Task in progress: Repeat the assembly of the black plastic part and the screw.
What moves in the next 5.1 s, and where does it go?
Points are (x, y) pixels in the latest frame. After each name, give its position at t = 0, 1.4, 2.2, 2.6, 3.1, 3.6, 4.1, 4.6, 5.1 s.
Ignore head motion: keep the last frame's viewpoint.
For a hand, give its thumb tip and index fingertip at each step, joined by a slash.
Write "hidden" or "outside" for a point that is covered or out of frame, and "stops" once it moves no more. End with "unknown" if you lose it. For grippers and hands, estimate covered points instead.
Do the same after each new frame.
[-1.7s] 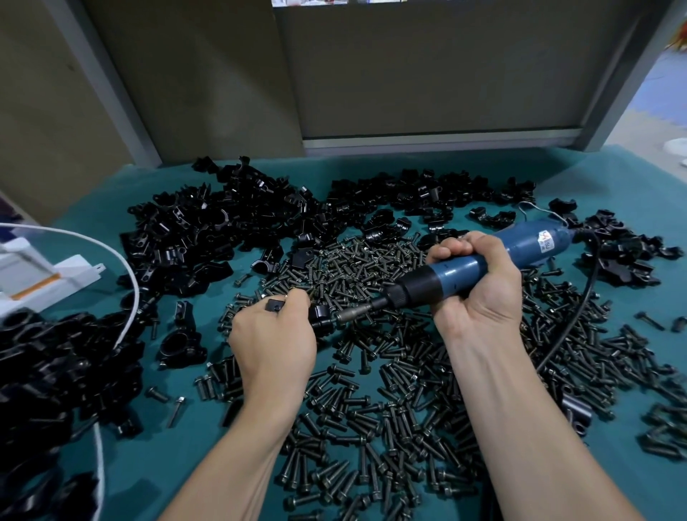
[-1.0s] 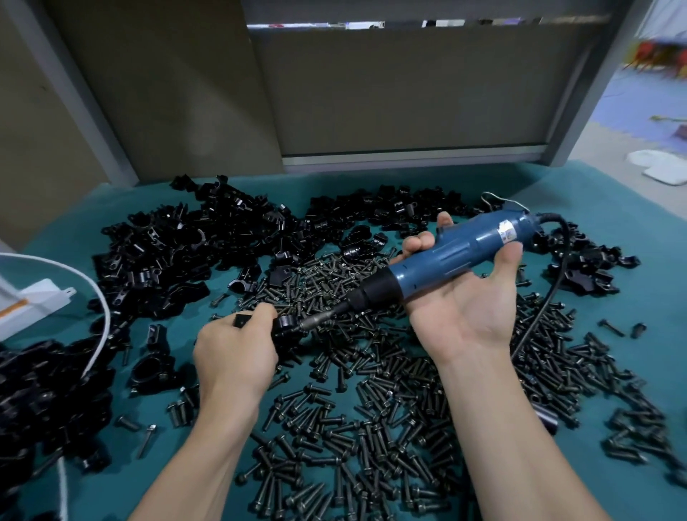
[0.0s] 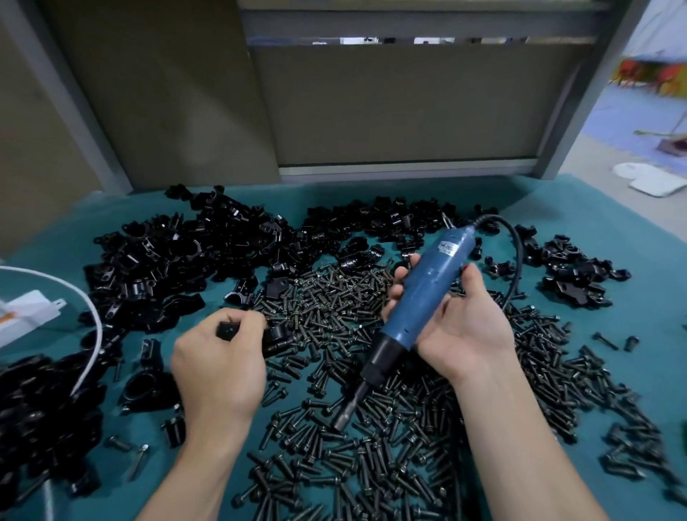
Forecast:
blue electric screwdriver: (416, 305) (405, 311) (410, 321) (420, 322) (439, 307) (442, 310) (439, 310) (440, 309) (446, 305)
black plastic clamp with screws: (268, 337) (287, 344) (290, 347) (291, 346) (293, 337) (298, 348) (295, 348) (293, 346) (289, 344)
left hand: (252, 319)/(264, 323) (271, 323)/(283, 328) (273, 325)/(287, 329) (274, 324)/(285, 324) (277, 321)/(283, 345) (277, 326)/(277, 350) (273, 325)/(271, 357) (272, 327)/(261, 360) (271, 323)/(266, 349)
right hand: (460, 256)/(414, 264) (428, 264)/(405, 264) (433, 260)/(399, 270) (448, 258)/(411, 270) (442, 271)/(445, 268) (451, 282)/(458, 276) (446, 281)/(459, 279) (446, 280)/(457, 278) (451, 278)/(454, 262)

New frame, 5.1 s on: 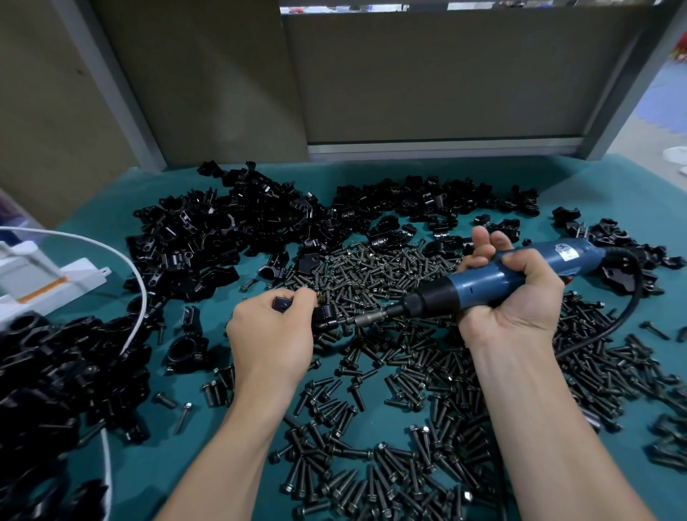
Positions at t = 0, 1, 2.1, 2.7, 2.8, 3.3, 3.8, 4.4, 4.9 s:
blue electric screwdriver: (483, 285) (452, 285) (458, 292) (462, 292) (463, 288) (485, 282) (480, 287) stops
black plastic clamp with screws: (321, 317) (296, 304) (304, 308) (306, 309) (307, 310) (306, 310) (319, 313) stops
left hand: (305, 296)/(298, 322) (286, 291)/(300, 297) (292, 293)/(305, 300) (296, 294)/(307, 301) (296, 294)/(308, 302) (293, 294)/(307, 302) (305, 295)/(320, 300) stops
right hand: (490, 257)/(494, 240) (506, 234)/(458, 236) (512, 251)/(475, 245) (507, 256)/(478, 246) (514, 251)/(482, 240) (489, 239)/(496, 237) (492, 251)/(506, 252) (492, 255)/(497, 246) (488, 251)/(501, 250)

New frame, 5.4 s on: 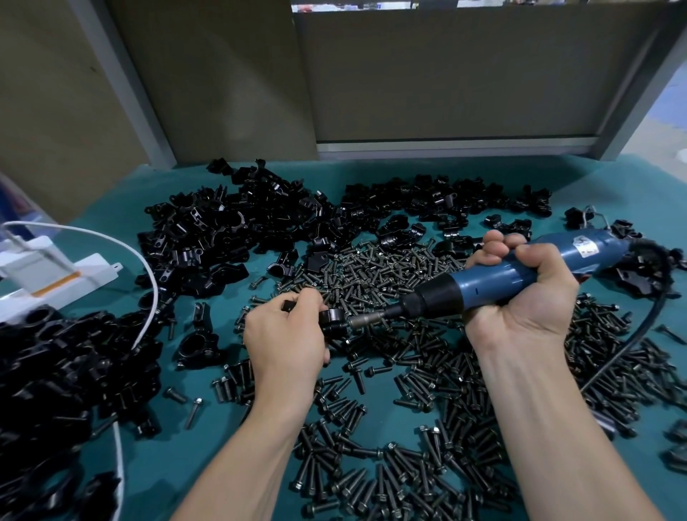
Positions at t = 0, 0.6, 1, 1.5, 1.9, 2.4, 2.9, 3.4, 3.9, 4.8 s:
blue electric screwdriver: (491, 284) (485, 282) (499, 272) (484, 274) (469, 250) (465, 254) (459, 253) (465, 259) (456, 259) (466, 278)
black plastic clamp with screws: (330, 321) (325, 318) (337, 325) (338, 339) (328, 327) (334, 333) (337, 341) (340, 343) (339, 343) (322, 322)
left hand: (315, 305)/(318, 328) (312, 300)/(318, 321) (316, 301)/(315, 334) (320, 307)/(336, 314) (308, 298)/(322, 302) (313, 296)/(325, 302) (317, 303)/(330, 307) (320, 303)/(333, 309) (319, 303)/(333, 307) (280, 302)/(308, 301)
right hand: (501, 248)/(514, 246) (521, 233)/(501, 239) (575, 229)/(519, 226) (574, 237)/(497, 217) (533, 215)/(495, 199) (512, 216)/(479, 209) (512, 202)/(471, 211) (522, 209)/(476, 214) (509, 210)/(468, 215) (457, 245)/(479, 239)

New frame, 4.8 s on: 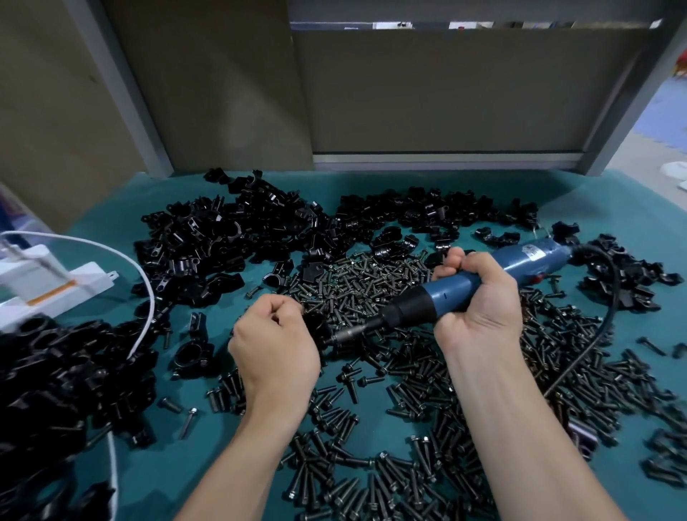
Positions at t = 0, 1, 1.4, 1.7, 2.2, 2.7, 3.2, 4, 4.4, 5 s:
blue electric screwdriver: (456, 290) (463, 288) (472, 292) (442, 296) (444, 300) (438, 304) (411, 309) (433, 286) stops
black plastic clamp with screws: (317, 332) (320, 327) (318, 325) (305, 305) (300, 305) (301, 306) (305, 304) (326, 315) (327, 314) (330, 319)
left hand: (276, 312)/(304, 311) (282, 303)/(313, 313) (287, 303)/(309, 308) (291, 291)/(308, 293) (290, 290)/(304, 292) (288, 290)/(300, 292) (291, 292)/(304, 291) (303, 287)/(319, 295) (309, 290)/(325, 305) (311, 287)/(324, 300)
right hand: (448, 258)/(469, 252) (456, 261)/(479, 254) (459, 266)/(478, 254) (489, 236)/(444, 248) (489, 249)/(445, 255) (471, 254)/(442, 262) (412, 282)/(429, 303) (357, 306)/(350, 306) (358, 307)/(351, 302) (341, 296)/(370, 339)

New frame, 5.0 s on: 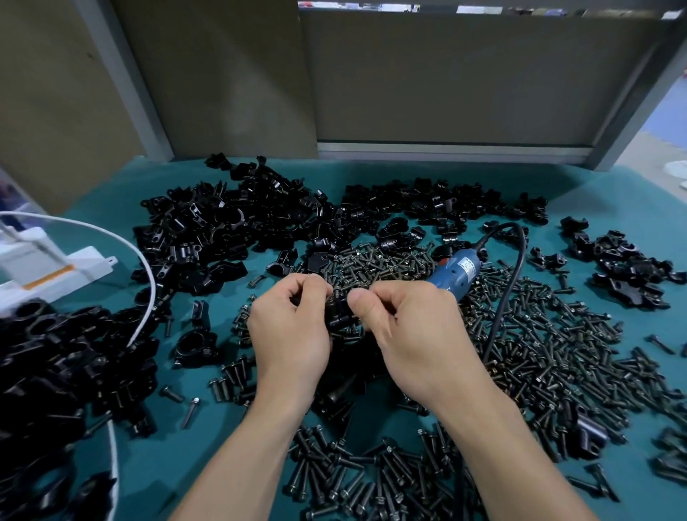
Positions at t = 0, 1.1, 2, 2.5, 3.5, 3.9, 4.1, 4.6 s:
black plastic clamp with screws: (338, 312) (335, 310) (337, 298) (342, 292) (343, 291) (349, 288) (348, 287) (344, 288)
left hand: (319, 279)/(332, 292) (305, 274)/(320, 298) (352, 272)/(337, 258) (366, 308)/(358, 280) (365, 320)/(360, 267) (375, 317)/(365, 262) (377, 320)/(363, 259) (358, 307)/(365, 276)
right hand: (351, 288)/(380, 333) (362, 298)/(366, 315) (370, 289)/(371, 310) (375, 290)/(374, 310) (371, 297)/(390, 330) (379, 294)/(389, 323) (377, 290)/(392, 332) (367, 302)/(387, 334)

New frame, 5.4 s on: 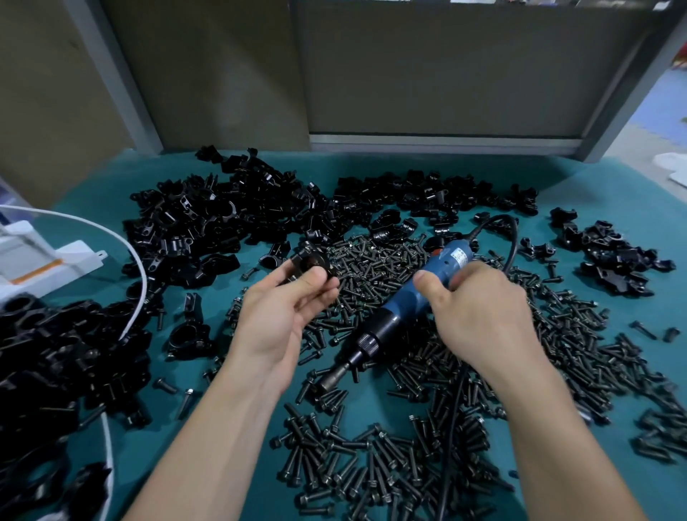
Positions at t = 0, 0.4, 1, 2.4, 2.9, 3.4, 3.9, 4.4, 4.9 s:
blue electric screwdriver: (408, 301) (410, 299) (419, 289) (456, 239) (451, 241) (454, 245) (448, 270) stops
black plastic clamp with screws: (309, 263) (305, 265) (327, 284) (330, 298) (321, 302) (306, 278) (341, 293) (352, 302) (341, 305)
left hand: (322, 278)/(319, 264) (319, 277)/(316, 265) (320, 262)/(354, 302) (322, 280)/(315, 318) (310, 286)/(306, 306) (293, 271)/(275, 322) (324, 270)/(306, 328) (335, 281)/(318, 323) (334, 288)/(313, 308)
right hand: (418, 267)/(445, 295) (388, 280)/(439, 281) (402, 264)/(405, 265) (444, 206)/(459, 213) (435, 207)/(450, 213) (448, 218)/(453, 225) (398, 256)/(401, 271) (364, 288)/(380, 323) (360, 288)/(376, 328)

